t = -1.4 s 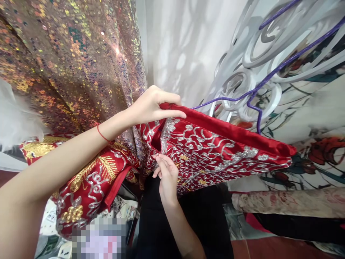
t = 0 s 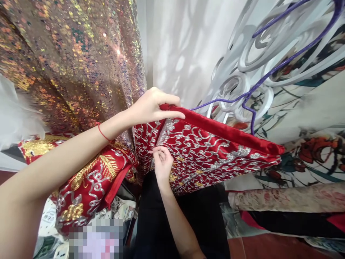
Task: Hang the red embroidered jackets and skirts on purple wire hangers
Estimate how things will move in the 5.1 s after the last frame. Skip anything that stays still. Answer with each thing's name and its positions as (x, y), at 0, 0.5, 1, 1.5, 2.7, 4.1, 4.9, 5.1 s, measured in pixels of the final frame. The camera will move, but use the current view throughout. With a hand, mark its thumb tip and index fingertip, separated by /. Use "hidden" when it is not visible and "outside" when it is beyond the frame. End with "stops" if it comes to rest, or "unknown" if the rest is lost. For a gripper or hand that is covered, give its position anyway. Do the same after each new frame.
right hand: (155, 148)/(155, 150) (154, 150)/(155, 151) (153, 149)/(154, 149) (155, 149)/(156, 147) (156, 146)/(157, 144) (156, 141)/(155, 145) (159, 132)/(154, 141) (158, 131)/(152, 141)

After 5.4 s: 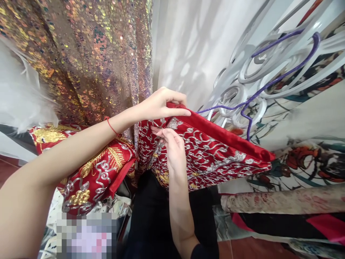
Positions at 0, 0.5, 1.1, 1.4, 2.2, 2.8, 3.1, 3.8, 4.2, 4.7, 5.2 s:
red skirt with silver embroidery: (198, 151) (198, 152) (198, 152) (200, 153) (211, 159) (215, 169) (216, 177) (222, 172) (204, 168) (211, 167) (212, 166)
left hand: (189, 114)/(179, 116) (190, 114)/(179, 116) (191, 115)/(180, 117) (193, 115)/(183, 118) (166, 138)/(162, 136) (167, 158)/(167, 163) (167, 161)/(165, 167) (168, 173)/(168, 177) (179, 184)/(180, 183) (173, 186)/(173, 182) (177, 190)/(178, 187)
right hand: (164, 130)/(157, 136) (163, 129)/(158, 137) (164, 127)/(159, 136) (166, 126)/(158, 133) (170, 135)/(164, 142) (177, 157)/(172, 168) (180, 147)/(173, 155) (184, 184)/(175, 181) (178, 201)/(169, 183) (182, 194)/(176, 182) (178, 194)/(175, 193)

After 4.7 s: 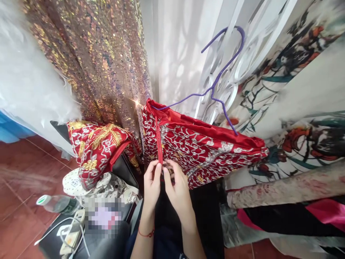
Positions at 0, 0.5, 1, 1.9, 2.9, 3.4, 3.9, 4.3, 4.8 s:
left hand: (160, 164)/(163, 163) (163, 167)/(166, 166) (165, 169)/(168, 167) (150, 161)/(156, 154) (167, 165)/(169, 165) (159, 163)/(160, 163) (158, 164)/(160, 163) (155, 135)/(153, 138) (153, 128)/(149, 120)
right hand: (166, 170)/(163, 162) (164, 170)/(162, 170) (166, 168)/(160, 168) (170, 171)/(166, 167) (168, 162)/(171, 156) (163, 168)/(166, 170) (171, 169)/(166, 164) (197, 182)/(189, 186) (191, 158)/(188, 159)

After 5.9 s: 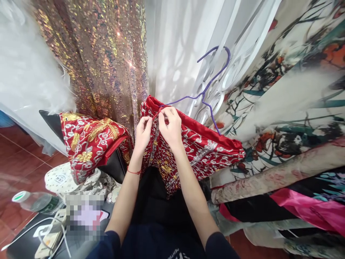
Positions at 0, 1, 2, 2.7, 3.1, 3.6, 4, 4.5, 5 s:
red skirt with silver embroidery: (188, 150) (184, 152) (183, 153) (182, 152) stops
left hand: (152, 117)/(153, 121) (149, 111)/(153, 113) (169, 114)/(169, 118) (164, 122)/(161, 124) (164, 128)/(161, 127) (163, 128)/(162, 127) (152, 112)/(153, 111) (153, 112)/(153, 113) (145, 99)/(147, 110)
right hand: (161, 113)/(159, 118) (173, 121)/(165, 111) (171, 119)/(168, 111) (167, 127)/(165, 128) (168, 123)/(163, 120) (161, 124)/(157, 123) (171, 119)/(169, 119) (180, 120)/(177, 120) (179, 120)/(176, 121)

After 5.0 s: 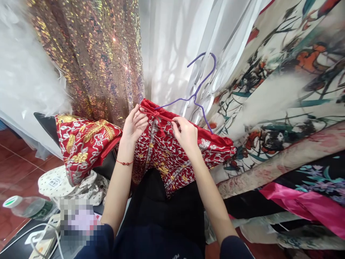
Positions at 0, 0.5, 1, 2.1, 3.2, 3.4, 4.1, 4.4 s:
red jacket with gold embroidery: (85, 144) (85, 144) (85, 144) (85, 144) (75, 150) (70, 151) (88, 125) (101, 147)
left hand: (140, 102)/(142, 112) (131, 109)/(128, 109) (149, 105)/(150, 98) (150, 115)/(141, 102) (97, 158)/(99, 158) (94, 160)/(96, 161) (104, 140)/(106, 135) (97, 138)/(99, 133)
right hand: (173, 122)/(171, 122) (169, 127)/(165, 127) (199, 136)/(202, 132) (223, 132)/(235, 127) (86, 114)/(91, 118) (82, 125)/(76, 115) unknown

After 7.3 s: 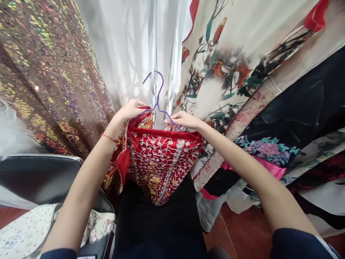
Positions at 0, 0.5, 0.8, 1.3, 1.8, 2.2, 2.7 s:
red jacket with gold embroidery: (123, 151) (122, 151) (122, 153) (123, 152) (124, 136) (123, 137) (125, 134)
left hand: (152, 113)/(148, 115) (155, 118)/(147, 120) (152, 118)/(151, 120) (138, 111)/(138, 108) (130, 148)/(124, 149) (106, 125)/(108, 125) (117, 122)/(117, 124)
right hand: (163, 124)/(167, 128) (150, 123)/(157, 133) (152, 124)/(160, 131) (169, 127)/(169, 129) (172, 123)/(167, 125) (171, 128)/(165, 129) (194, 124)/(192, 126)

